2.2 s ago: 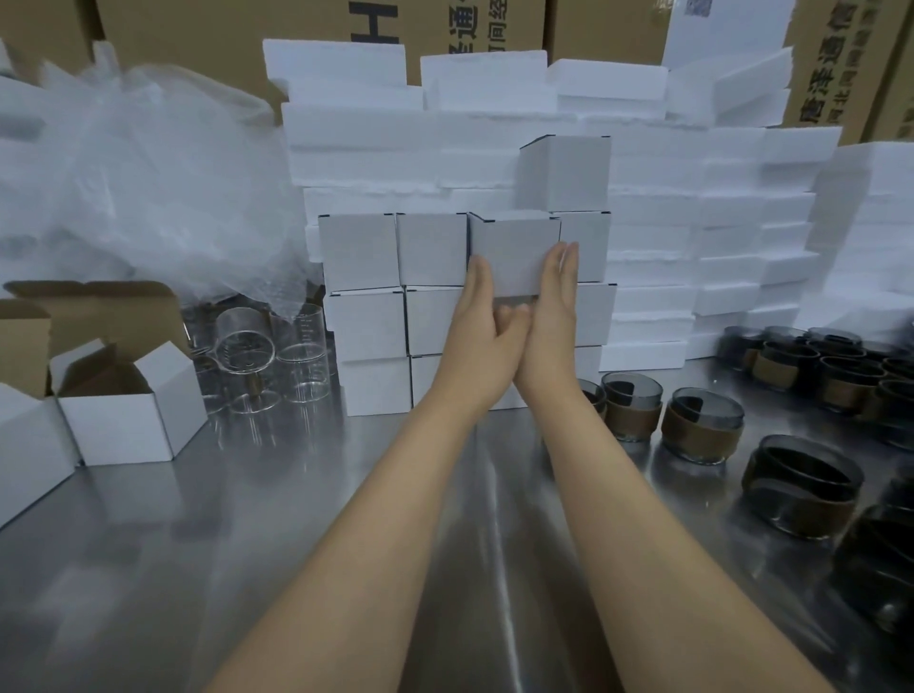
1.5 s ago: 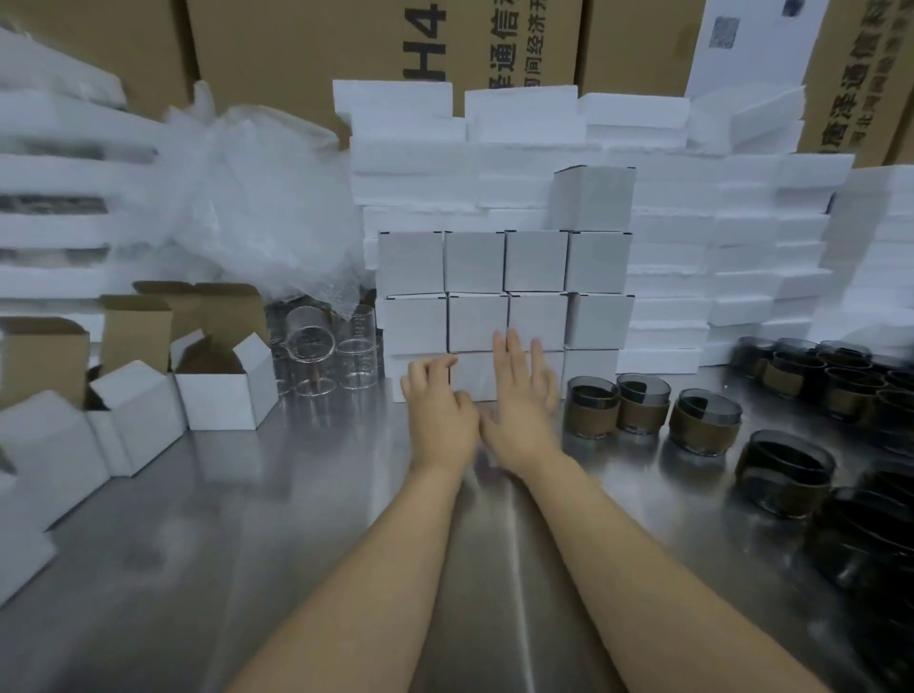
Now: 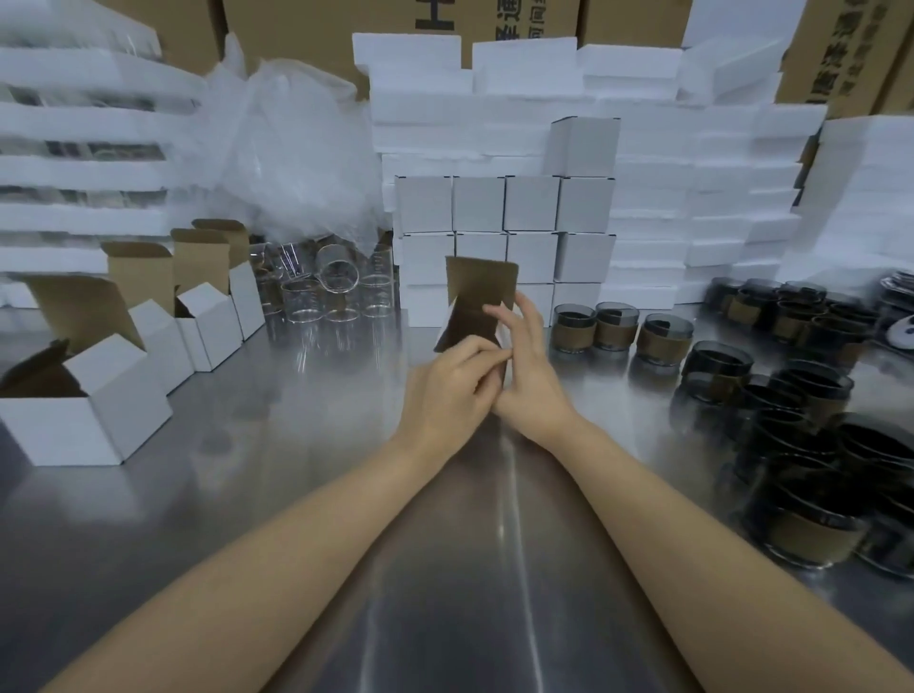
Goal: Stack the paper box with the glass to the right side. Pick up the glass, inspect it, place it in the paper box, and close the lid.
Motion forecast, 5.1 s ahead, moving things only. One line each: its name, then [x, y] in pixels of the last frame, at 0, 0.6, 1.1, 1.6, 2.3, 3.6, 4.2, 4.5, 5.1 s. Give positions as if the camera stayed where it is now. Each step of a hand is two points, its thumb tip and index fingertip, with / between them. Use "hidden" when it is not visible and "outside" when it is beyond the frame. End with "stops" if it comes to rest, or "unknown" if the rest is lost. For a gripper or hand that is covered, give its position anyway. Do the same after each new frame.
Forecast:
white paper box: [474, 343] [467, 363] [479, 365] [479, 373] [484, 368] [448, 344] [450, 331] stops
smoked glass with brown sleeve: [573, 327] [573, 327] [573, 327] [573, 327] [569, 329] [531, 355] [491, 354] [484, 356] [488, 348]
left hand: [492, 365]/[508, 349] [440, 327]/[437, 318] [466, 338]/[445, 331] [473, 345]/[450, 311] [484, 378]/[450, 323] [429, 353]/[412, 309] [484, 383]/[477, 314] [494, 378]/[470, 323] [492, 374]/[478, 310]
right hand: [482, 375]/[481, 304] [471, 359]/[505, 325] [458, 385]/[494, 336] [458, 391]/[498, 345] [561, 352]/[581, 320] [517, 367]/[529, 340] [504, 364]/[489, 335] [507, 362]/[491, 332] [503, 353]/[482, 336]

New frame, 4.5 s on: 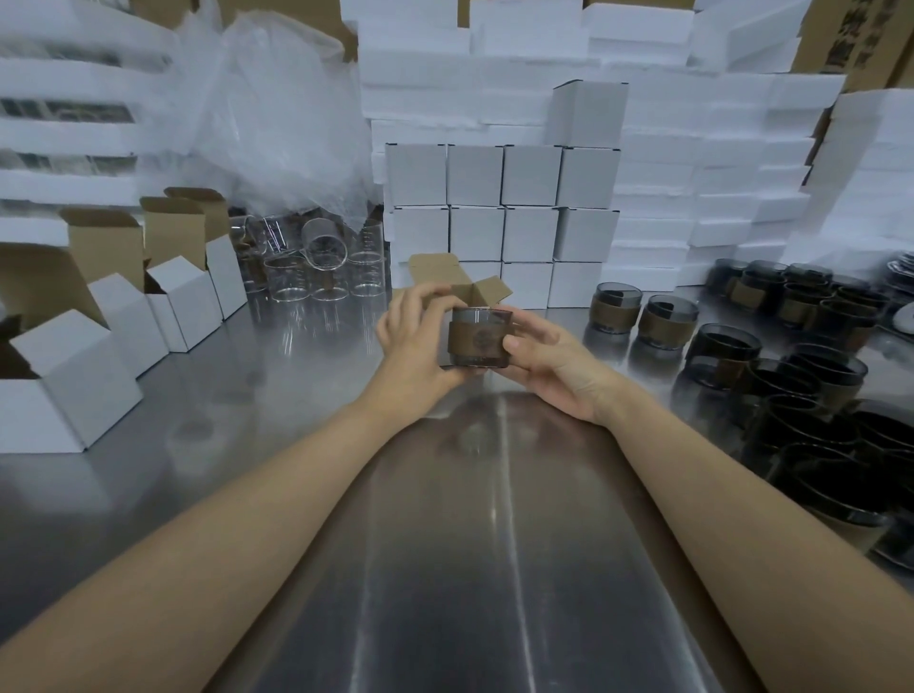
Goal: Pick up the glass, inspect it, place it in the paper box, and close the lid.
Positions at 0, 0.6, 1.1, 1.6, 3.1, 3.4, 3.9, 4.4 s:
smoked glass with brown sleeve: [480, 337] [484, 328] [493, 335] [494, 340] [487, 342] [490, 343] [489, 340] [495, 322]
left hand: [490, 360]/[465, 302] [488, 356]/[473, 287] [494, 362]/[473, 287] [495, 366]/[477, 287] [485, 367]/[473, 283] [493, 385]/[480, 293] [490, 377]/[482, 277] [494, 355]/[471, 282]
right hand: [503, 344]/[487, 312] [500, 333]/[477, 316] [503, 347]/[478, 321] [506, 340]/[480, 317] [505, 349]/[485, 314] [506, 382]/[497, 319] [508, 382]/[494, 320] [519, 307]/[475, 331]

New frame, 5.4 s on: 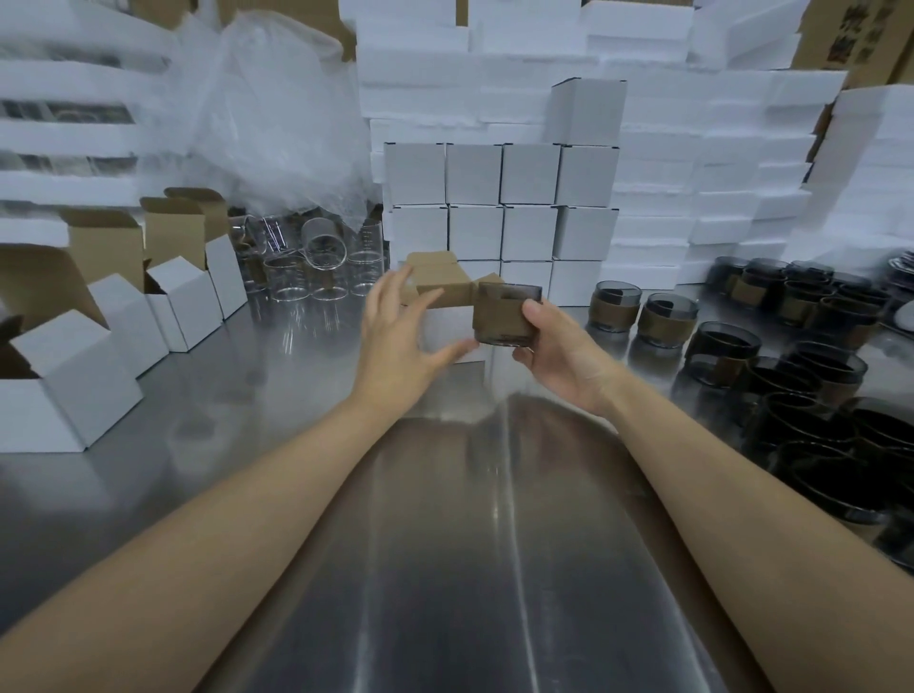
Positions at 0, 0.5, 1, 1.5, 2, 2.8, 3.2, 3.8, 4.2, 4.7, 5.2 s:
white paper box: [447, 323] [486, 353] [491, 358] [493, 361] [492, 361] [486, 349] [476, 361] [475, 361] [475, 358] stops
smoked glass with brown sleeve: [507, 314] [495, 276] [489, 312] [486, 323] [483, 326] hidden hidden hidden hidden hidden hidden
left hand: [469, 334]/[443, 292] [477, 338]/[469, 339] [480, 342]/[463, 343] [484, 349]/[467, 348] [483, 350]/[468, 348] [469, 331]/[467, 287] [452, 326]/[478, 301] [475, 307]/[479, 303] [464, 300]/[466, 299] [459, 303]/[468, 300] [468, 324]/[472, 292]
right hand: [514, 302]/[494, 296] [484, 266]/[513, 286] [474, 308]/[502, 324] [484, 322]/[492, 333] [490, 322]/[491, 329] [518, 298]/[511, 295] [495, 325]/[501, 290] [484, 312]/[477, 309] [487, 299]/[480, 308] [485, 298]/[476, 305] [485, 322]/[468, 312]

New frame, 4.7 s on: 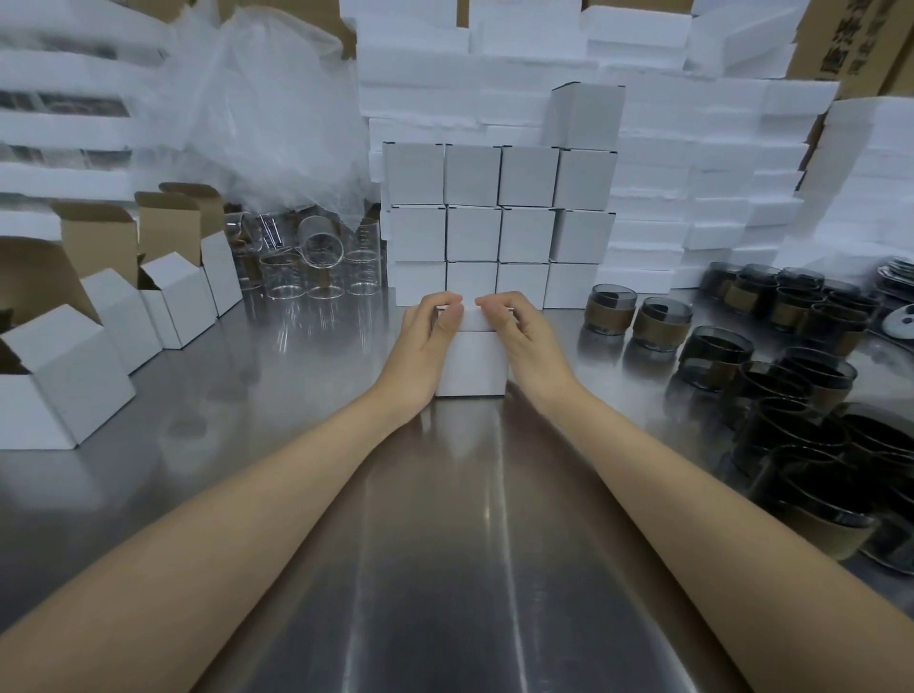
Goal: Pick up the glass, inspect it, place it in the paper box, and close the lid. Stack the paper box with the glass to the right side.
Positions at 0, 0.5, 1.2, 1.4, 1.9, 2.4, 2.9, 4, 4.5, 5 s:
white paper box: [471, 354] [470, 354] [469, 340] [454, 309] [468, 136] [415, 110] stops
white paper box: [176, 303] [176, 303] [176, 303] [176, 303] [176, 303] [176, 303] [176, 303] [183, 288] [387, 311] [464, 347]
left hand: [457, 304]/[466, 301] [466, 325]/[470, 294] [477, 362]/[427, 289] [461, 322]/[438, 283] [416, 287]/[440, 296] [424, 290]/[453, 309] [417, 301]/[447, 315] [237, 318]/[212, 306] [418, 314]/[416, 293] [463, 325]/[475, 307]
right hand: [483, 299]/[474, 306] [482, 323]/[466, 313] [487, 331]/[494, 288] [460, 360]/[470, 278] [463, 186]/[477, 105] [418, 146]/[422, 73] [412, 190]/[418, 125] [436, 397]/[421, 392] [447, 373]/[479, 301] [465, 345]/[481, 298]

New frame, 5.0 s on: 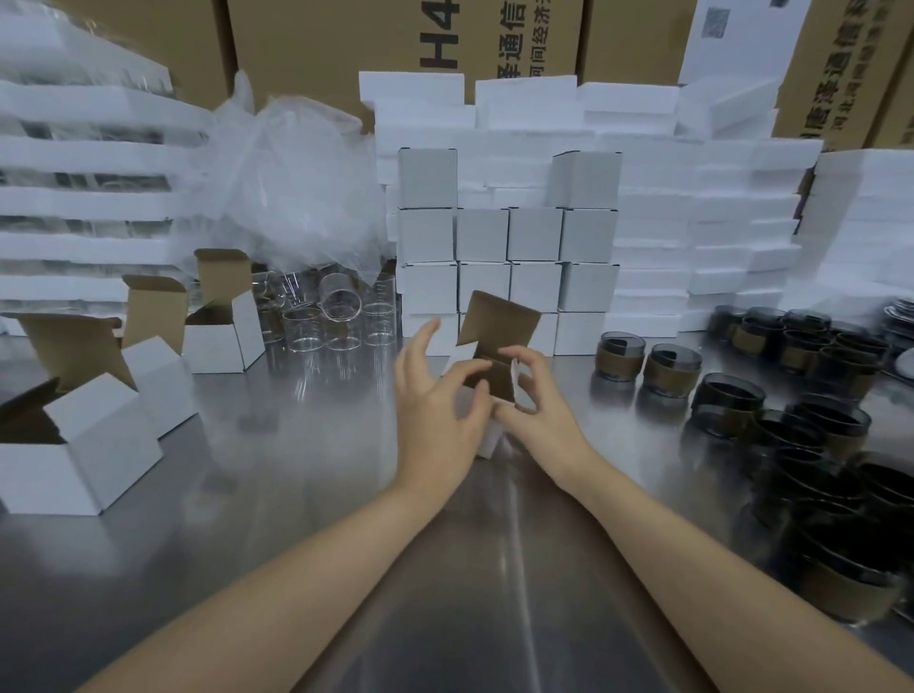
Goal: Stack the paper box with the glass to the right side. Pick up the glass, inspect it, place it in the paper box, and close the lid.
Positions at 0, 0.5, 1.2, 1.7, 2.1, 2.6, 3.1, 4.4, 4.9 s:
white paper box: [480, 400] [472, 404] [480, 410] [486, 408] [474, 397] [454, 386] stops
smoked glass with brown sleeve: [727, 406] [727, 406] [727, 406] [727, 406] [571, 390] [565, 395] [523, 374] [499, 387] [495, 392]
left hand: [479, 380]/[489, 362] [428, 366]/[433, 357] [490, 395]/[444, 369] [493, 394]/[447, 359] [476, 387]/[426, 352] [429, 388]/[419, 344] [460, 414]/[454, 331] [499, 417]/[479, 344] [489, 425]/[476, 335]
right hand: [481, 399]/[495, 353] [504, 377]/[506, 356] [506, 376]/[492, 362] [642, 394]/[669, 369] [590, 361]/[586, 336] [531, 398]/[575, 343] [531, 365]/[512, 357] [527, 364]/[490, 365] [489, 432]/[498, 364]

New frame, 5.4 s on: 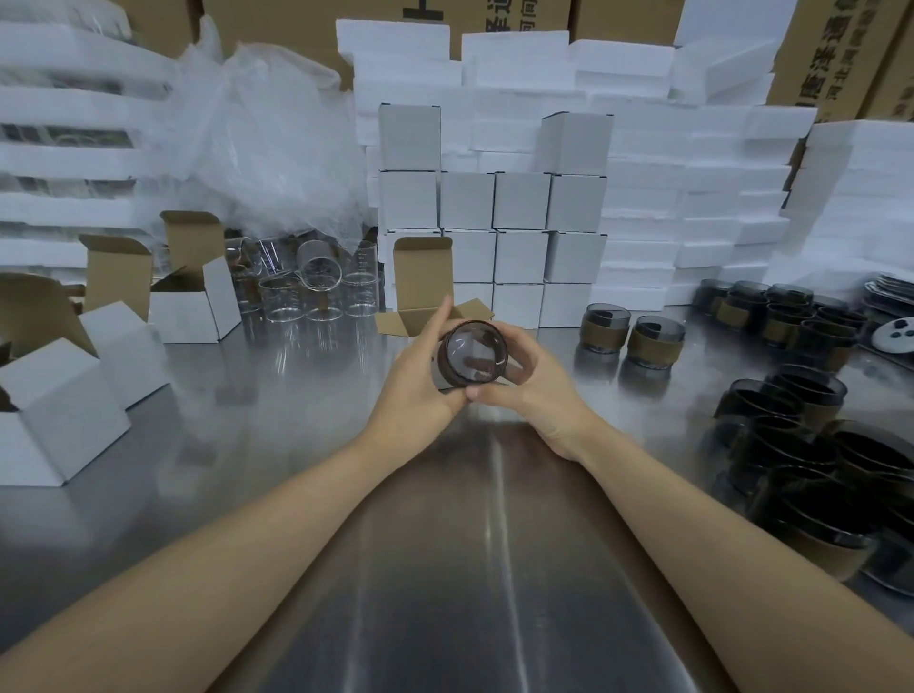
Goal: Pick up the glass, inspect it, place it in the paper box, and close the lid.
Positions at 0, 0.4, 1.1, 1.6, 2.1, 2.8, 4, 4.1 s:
smoked glass with brown sleeve: [471, 354] [479, 352] [478, 351] [476, 349] [478, 349] [477, 345] [504, 303] [502, 296]
left hand: [471, 388]/[451, 299] [507, 387]/[485, 311] [495, 396]/[468, 306] [488, 384]/[463, 314] [480, 382]/[463, 297] [461, 337]/[469, 305] [386, 339]/[376, 327] [379, 339]/[369, 320]
right hand: [466, 397]/[477, 327] [503, 350]/[469, 339] [487, 351]/[457, 358] [499, 352]/[465, 353] [500, 353]/[464, 351] [499, 359]/[460, 368] [513, 302]/[508, 285] [513, 291]/[520, 263]

